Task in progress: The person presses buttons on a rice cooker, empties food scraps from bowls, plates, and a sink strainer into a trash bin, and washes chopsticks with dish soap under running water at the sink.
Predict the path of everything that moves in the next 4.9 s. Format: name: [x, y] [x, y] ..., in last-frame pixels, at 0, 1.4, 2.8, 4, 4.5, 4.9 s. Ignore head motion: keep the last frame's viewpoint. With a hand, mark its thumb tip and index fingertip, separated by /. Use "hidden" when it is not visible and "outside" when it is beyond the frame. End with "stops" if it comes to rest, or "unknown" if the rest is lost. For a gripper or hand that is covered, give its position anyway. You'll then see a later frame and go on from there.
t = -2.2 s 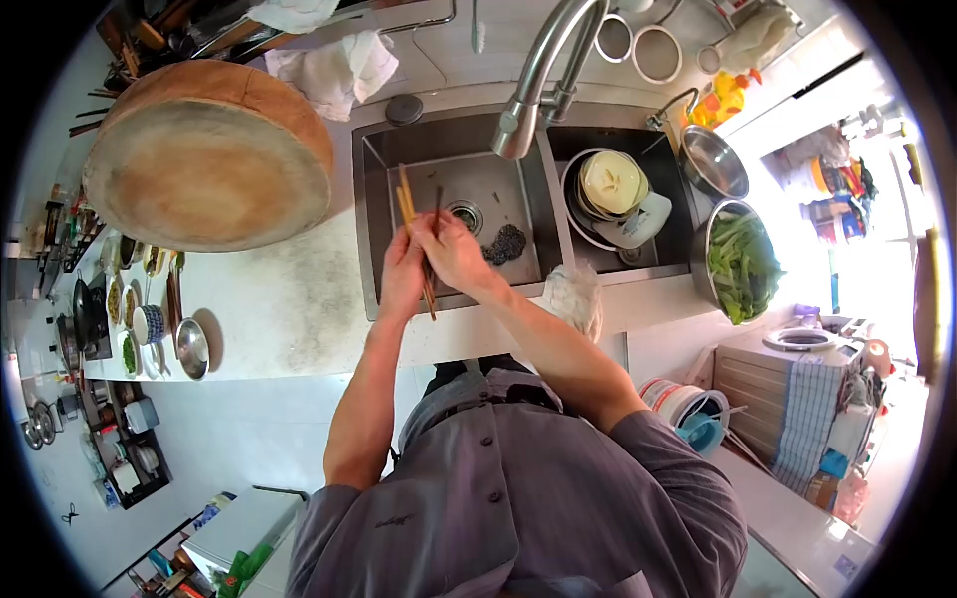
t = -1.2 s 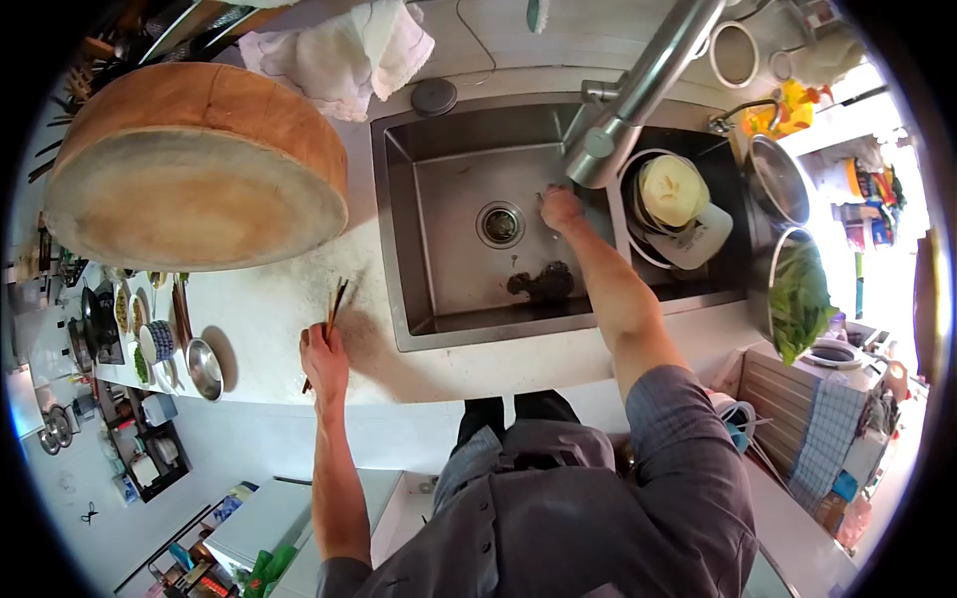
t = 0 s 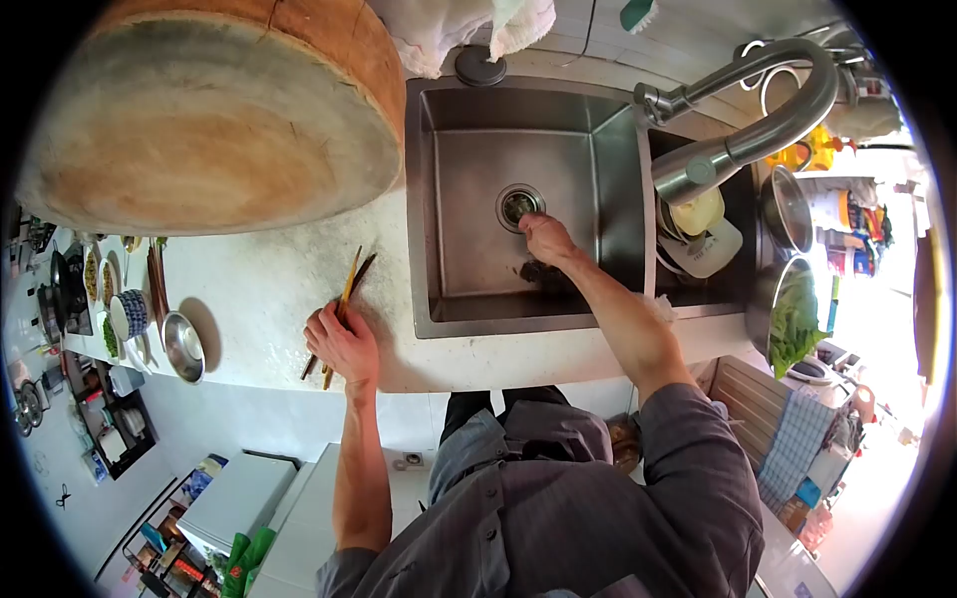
steel wool scrubber: [541, 272] [553, 244] [644, 8] [671, 7] stops
metal sink strainer: [519, 206] [519, 206] [519, 206] [517, 204] [520, 206] [552, 191]
left hand: [347, 310]/[335, 305] [344, 309]/[333, 307] [493, 305]/[488, 282] [495, 294]/[491, 298] stops
right hand: [532, 233]/[524, 228] [559, 243]/[553, 235] [699, 16]/outside [517, 220]/[515, 215] [528, 224]/[524, 221] [568, 218]/[568, 214]

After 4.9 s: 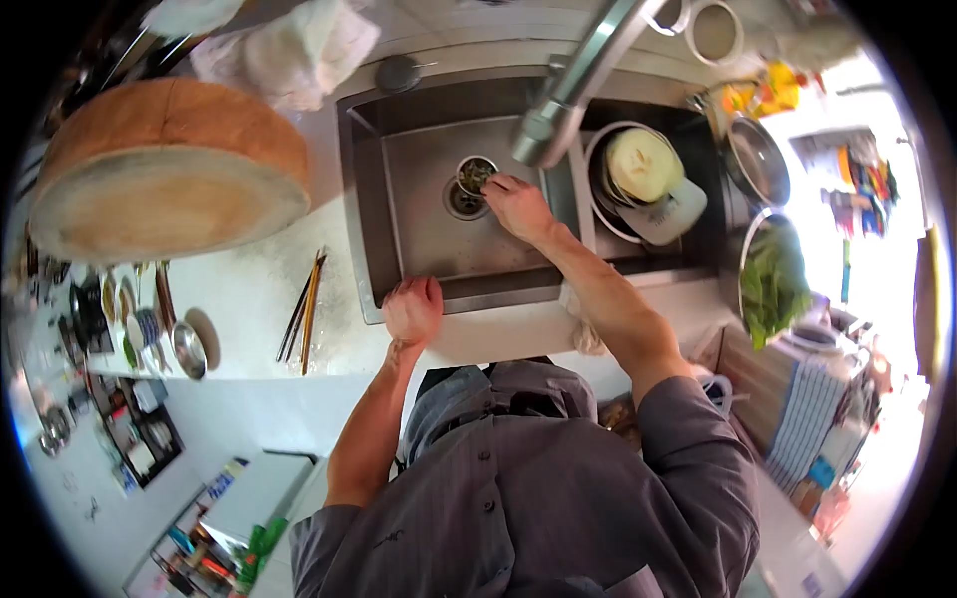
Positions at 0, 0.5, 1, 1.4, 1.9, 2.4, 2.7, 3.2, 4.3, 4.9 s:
metal sink strainer: [477, 176] [649, 363] [580, 557] [509, 540] [483, 492] [460, 475] [495, 494] [563, 516] [609, 458] [584, 458]
left hand: [433, 281]/[427, 288] [465, 308]/[451, 302] [477, 337]/[479, 308] [469, 440]/[483, 435] [419, 451]/[427, 447] [432, 448]/[440, 443] [451, 475]/[459, 469] [502, 469]/[510, 459] [584, 441]/[598, 417] [563, 447]/[575, 425]
right hand: [490, 200]/[490, 195] [626, 366]/[634, 367] [564, 541]/[568, 546] [503, 536]/[499, 533] [481, 492]/[481, 489] [461, 476]/[460, 471] [491, 489]/[490, 485] [544, 502]/[550, 503] [614, 440]/[619, 440] [638, 464]/[633, 459]

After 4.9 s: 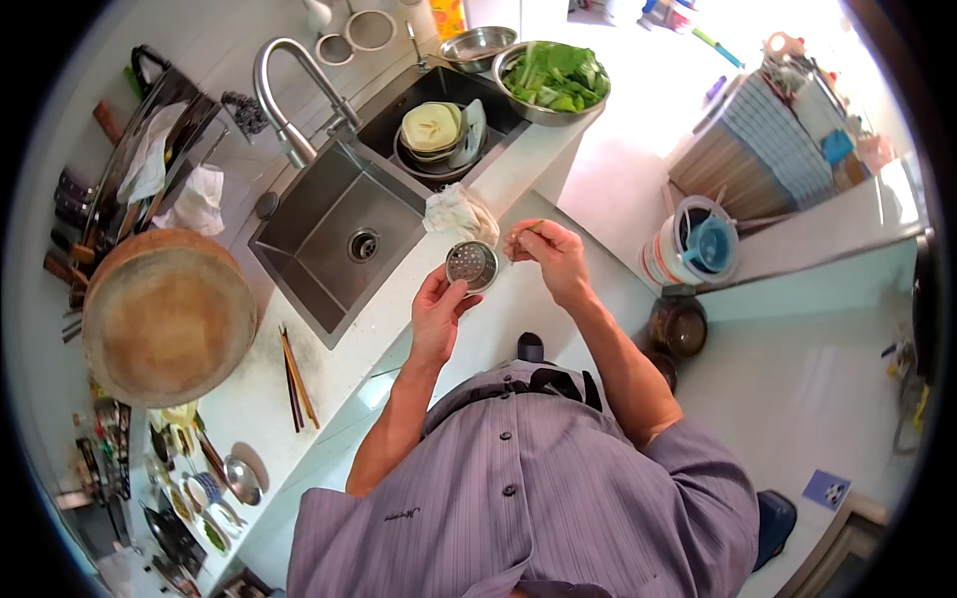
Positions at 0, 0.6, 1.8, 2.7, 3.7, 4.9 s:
metal sink strainer: [471, 266] [543, 355] [327, 289] [356, 236] [314, 258] hidden
left hand: [461, 282]/[459, 262] [524, 357]/[528, 344] [321, 299]/[323, 299] [359, 253]/[349, 253] [338, 346]/[326, 342] [326, 562]/[326, 561]
right hand: [523, 231]/[513, 232] [616, 446]/[614, 443] [441, 210]/[434, 189] [439, 205]/[433, 194] [435, 217]/[433, 201] [278, 537]/[268, 536]

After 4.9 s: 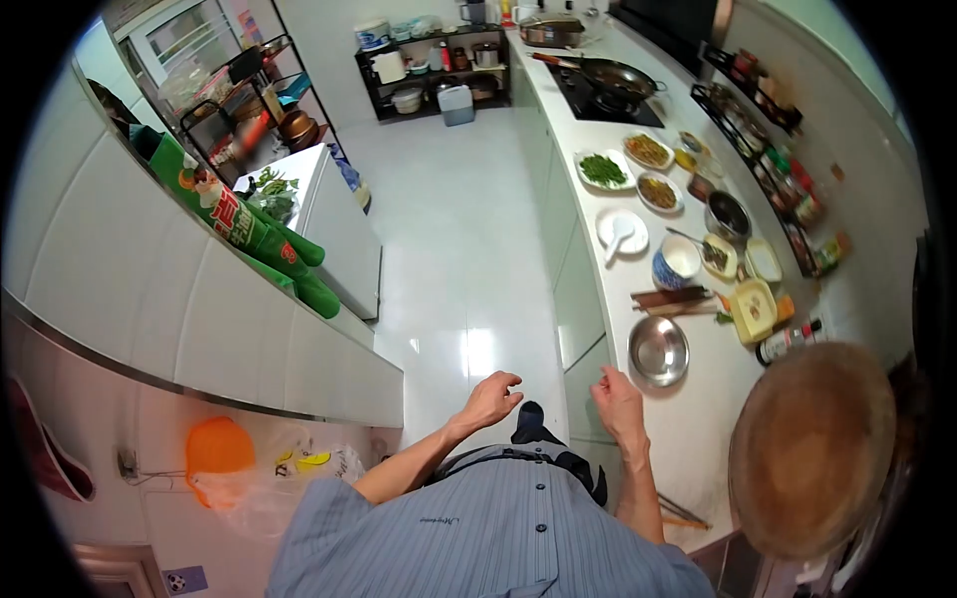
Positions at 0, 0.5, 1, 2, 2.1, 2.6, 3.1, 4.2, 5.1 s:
steel bowl with chili scraps: hidden hidden hidden hidden hidden hidden hidden [289, 36] [361, 61]
bunch of light bamboo chopsticks: hidden hidden hidden hidden hidden hidden hidden [286, 38] [350, 66]
left hand: [519, 393]/[517, 380] [490, 300]/[486, 295] [419, 199]/[419, 198] [403, 112]/[401, 117] [396, 105]/[394, 110] [359, 80]/[357, 83] [333, 88]/[330, 92] [327, 74]/[322, 78] [340, 64]/[346, 64]
right hand: [595, 390]/[604, 369] [529, 309]/[530, 299] [478, 227]/[482, 224] [435, 106]/[435, 106] [425, 99]/[425, 99] [369, 61]/[367, 62] [301, 43]/[299, 42] [299, 36]/[299, 35] [379, 62]/[374, 57]

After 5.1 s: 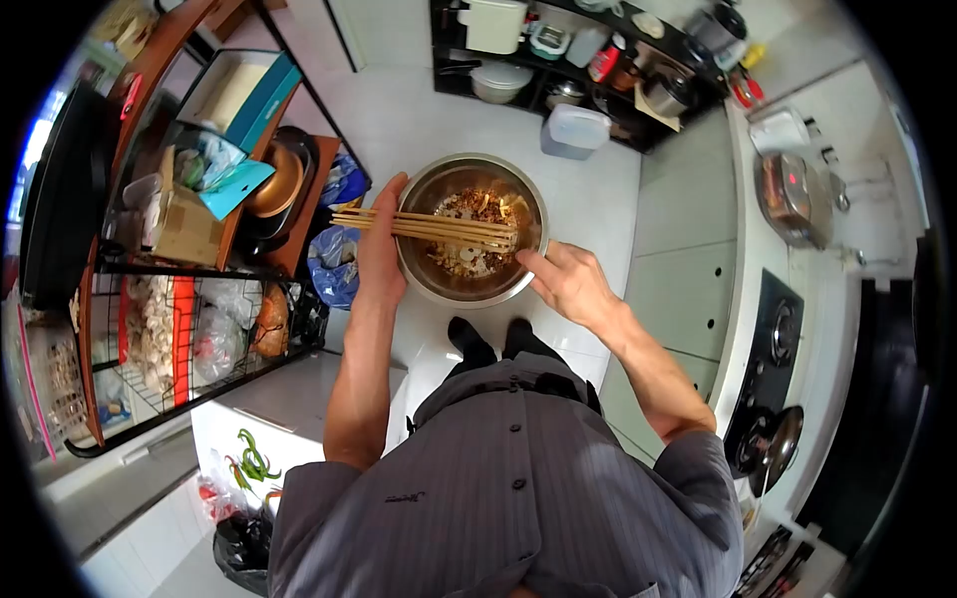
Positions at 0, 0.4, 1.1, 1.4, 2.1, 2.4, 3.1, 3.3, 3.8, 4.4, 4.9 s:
steel bowl with chili scraps: [471, 230] [558, 320] [651, 482] [641, 512] outside outside outside outside outside outside outside
bunch of light bamboo chopsticks: [426, 227] [494, 297] [647, 431] [654, 461] [614, 582] outside outside outside outside stops
left hand: [384, 195]/[406, 178] [448, 253]/[499, 254] [646, 391]/[661, 420] [670, 417]/[668, 443] [649, 566]/[644, 575] outside outside outside outside outside outside
right hand: [535, 281]/[525, 258] [591, 377]/[595, 362] [620, 523]/[637, 520] [602, 546]/[620, 543] outside outside outside outside outside outside outside

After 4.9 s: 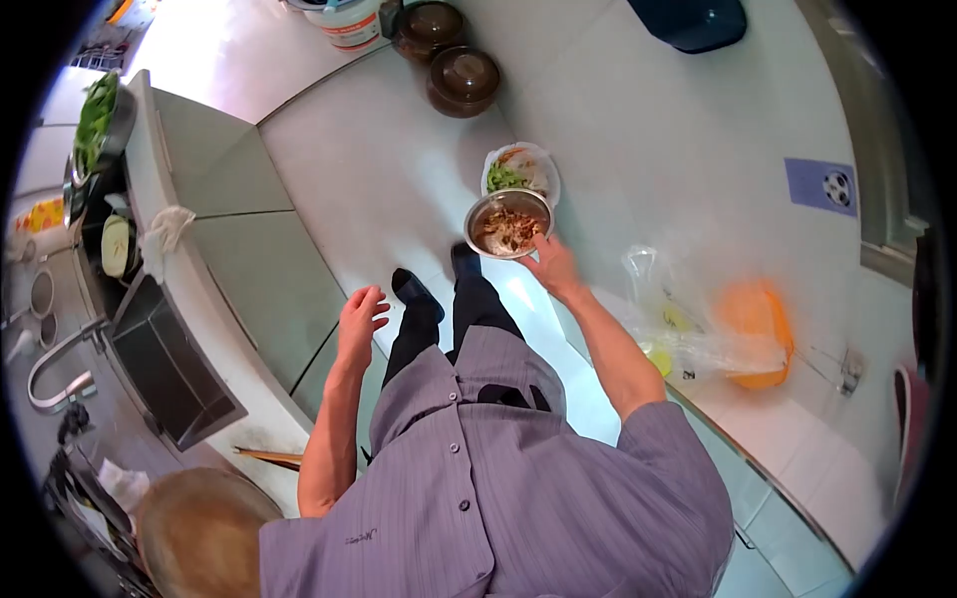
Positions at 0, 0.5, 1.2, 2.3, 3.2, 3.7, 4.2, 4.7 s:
steel bowl with chili scraps: [508, 224] [527, 189] [513, 168] [176, 274] [141, 387] [126, 474] [144, 294] [434, 200]
left hand: [375, 288]/[381, 289] [447, 219]/[448, 227] [460, 223]/[460, 229] [175, 358]/[167, 324] [179, 458]/[159, 422] [202, 532]/[163, 513] [155, 390]/[149, 343] [345, 261]/[361, 267]
right hand: [518, 258]/[535, 245] [532, 206]/[544, 195] [523, 192]/[531, 181] [256, 303]/[232, 271] [212, 398]/[174, 384] [249, 546]/[221, 547] [232, 323]/[195, 298] [452, 233]/[467, 216]

